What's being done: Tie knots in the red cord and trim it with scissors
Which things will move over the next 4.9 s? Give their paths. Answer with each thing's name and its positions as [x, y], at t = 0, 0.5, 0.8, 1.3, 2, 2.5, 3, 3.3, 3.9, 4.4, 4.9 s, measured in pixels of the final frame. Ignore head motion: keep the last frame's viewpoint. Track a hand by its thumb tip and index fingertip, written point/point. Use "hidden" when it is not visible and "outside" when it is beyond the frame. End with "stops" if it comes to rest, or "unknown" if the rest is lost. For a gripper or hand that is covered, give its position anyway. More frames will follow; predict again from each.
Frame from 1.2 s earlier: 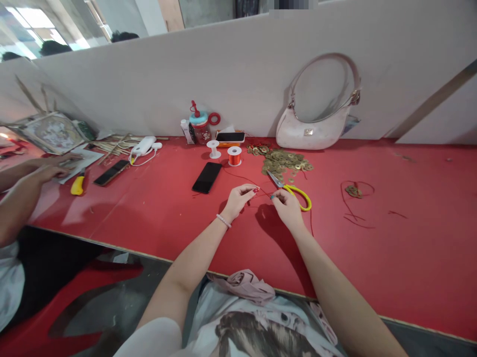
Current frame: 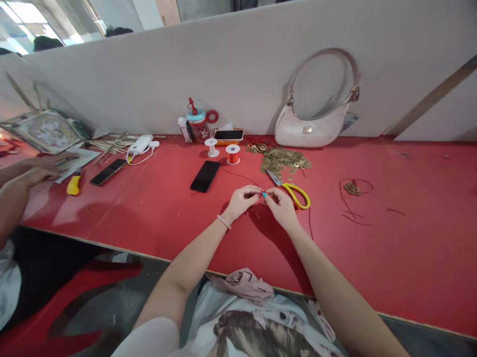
left hand: [260, 196]/[264, 194] [258, 194]/[262, 192] [259, 195]/[262, 194] [258, 194]/[262, 192] [259, 195]/[262, 193] [260, 196]/[263, 194] [261, 196]/[263, 195] [261, 196]/[263, 195] [263, 198]/[263, 198] [265, 203]/[265, 203] [267, 207]/[267, 208]
right hand: [264, 195]/[264, 197] [267, 192]/[266, 191] [269, 193]/[274, 183] [267, 195]/[261, 195] [268, 197]/[264, 199] [269, 193]/[263, 190] [265, 195]/[265, 192] stops

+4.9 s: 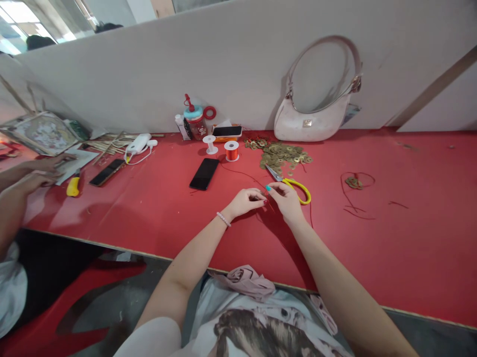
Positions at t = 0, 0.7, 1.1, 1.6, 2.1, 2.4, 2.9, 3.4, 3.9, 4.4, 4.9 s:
left hand: [268, 203]/[267, 204] [261, 192]/[261, 190] [260, 192]/[258, 189] [260, 190]/[258, 188] [264, 191]/[264, 191] [263, 191]/[264, 194] [262, 193]/[263, 194] [263, 198]/[265, 200] [260, 193]/[262, 194] [259, 197]/[263, 197] [261, 198]/[265, 193]
right hand: [268, 188]/[267, 188] [267, 192]/[264, 190] [265, 193]/[263, 191] [264, 194]/[262, 193] [264, 191]/[263, 192] [267, 189]/[264, 188] [269, 191]/[265, 186] [269, 201]/[257, 192] [270, 194]/[265, 188] [271, 191]/[265, 189] [270, 191]/[268, 187]

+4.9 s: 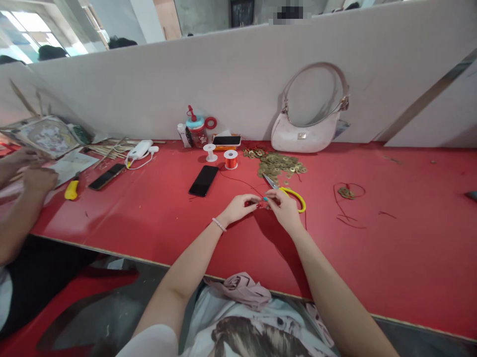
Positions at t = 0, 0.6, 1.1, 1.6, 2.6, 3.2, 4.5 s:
red knotted cord with brass coin: [262, 202] [258, 201] [259, 202] [258, 201] [257, 200] [256, 197] [250, 196]
left hand: [258, 206]/[262, 201] [256, 201]/[260, 198] [256, 203]/[260, 200] [255, 201]/[258, 199] [255, 199]/[258, 196] [252, 194]/[254, 191] [243, 189]/[243, 187]
right hand: [267, 199]/[265, 195] [265, 204]/[263, 201] [265, 205]/[263, 202] [265, 203]/[261, 201] stops

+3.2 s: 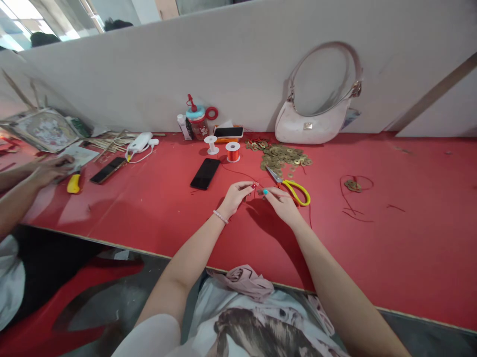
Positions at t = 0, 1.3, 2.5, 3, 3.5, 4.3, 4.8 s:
red knotted cord with brass coin: [259, 190] [253, 189] [258, 190] [260, 191] [263, 194] [269, 198] [267, 194]
left hand: [255, 187]/[257, 184] [245, 182]/[246, 180] [255, 189]/[258, 188] [258, 192]/[263, 191] [260, 195]/[265, 195] [264, 202]/[270, 203] [263, 197]/[267, 195]
right hand: [264, 191]/[260, 193] [261, 196]/[262, 196] [261, 193]/[262, 196] [263, 192]/[261, 187] [265, 194]/[265, 192] [283, 183]/[287, 185] [279, 184]/[283, 185]

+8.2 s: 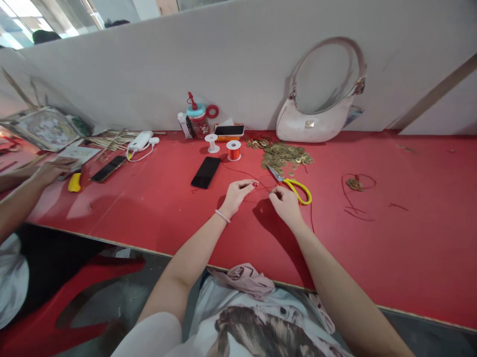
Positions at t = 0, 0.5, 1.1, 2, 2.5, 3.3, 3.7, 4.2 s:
red knotted cord with brass coin: [263, 188] [264, 188] [260, 188] [263, 193] [267, 195] [268, 199] [269, 199] [262, 192]
left hand: [256, 185]/[258, 182] [257, 186]/[259, 183] [257, 185]/[258, 184] [263, 194]/[263, 192] [264, 196]/[265, 196] [268, 206]/[268, 206] [268, 206]/[268, 206] [261, 191]/[261, 188]
right hand: [272, 194]/[273, 199] [273, 194]/[273, 198] [266, 197]/[266, 202] [266, 193]/[265, 190] [273, 187]/[272, 186] [272, 188]/[270, 186] [274, 186]/[270, 184] [266, 194]/[264, 193]

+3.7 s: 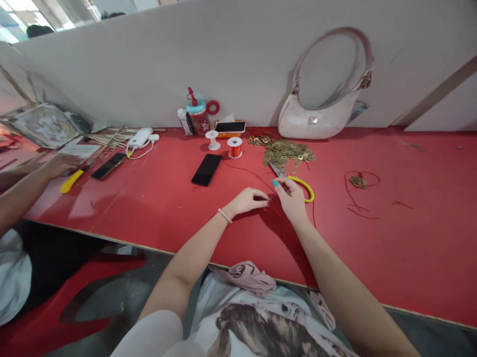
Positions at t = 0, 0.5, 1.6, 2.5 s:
red knotted cord with brass coin: [271, 196] [263, 189] stops
left hand: [269, 204]/[270, 204] [262, 188]/[263, 186] stops
right hand: [276, 183]/[272, 181] [267, 191]/[265, 190] stops

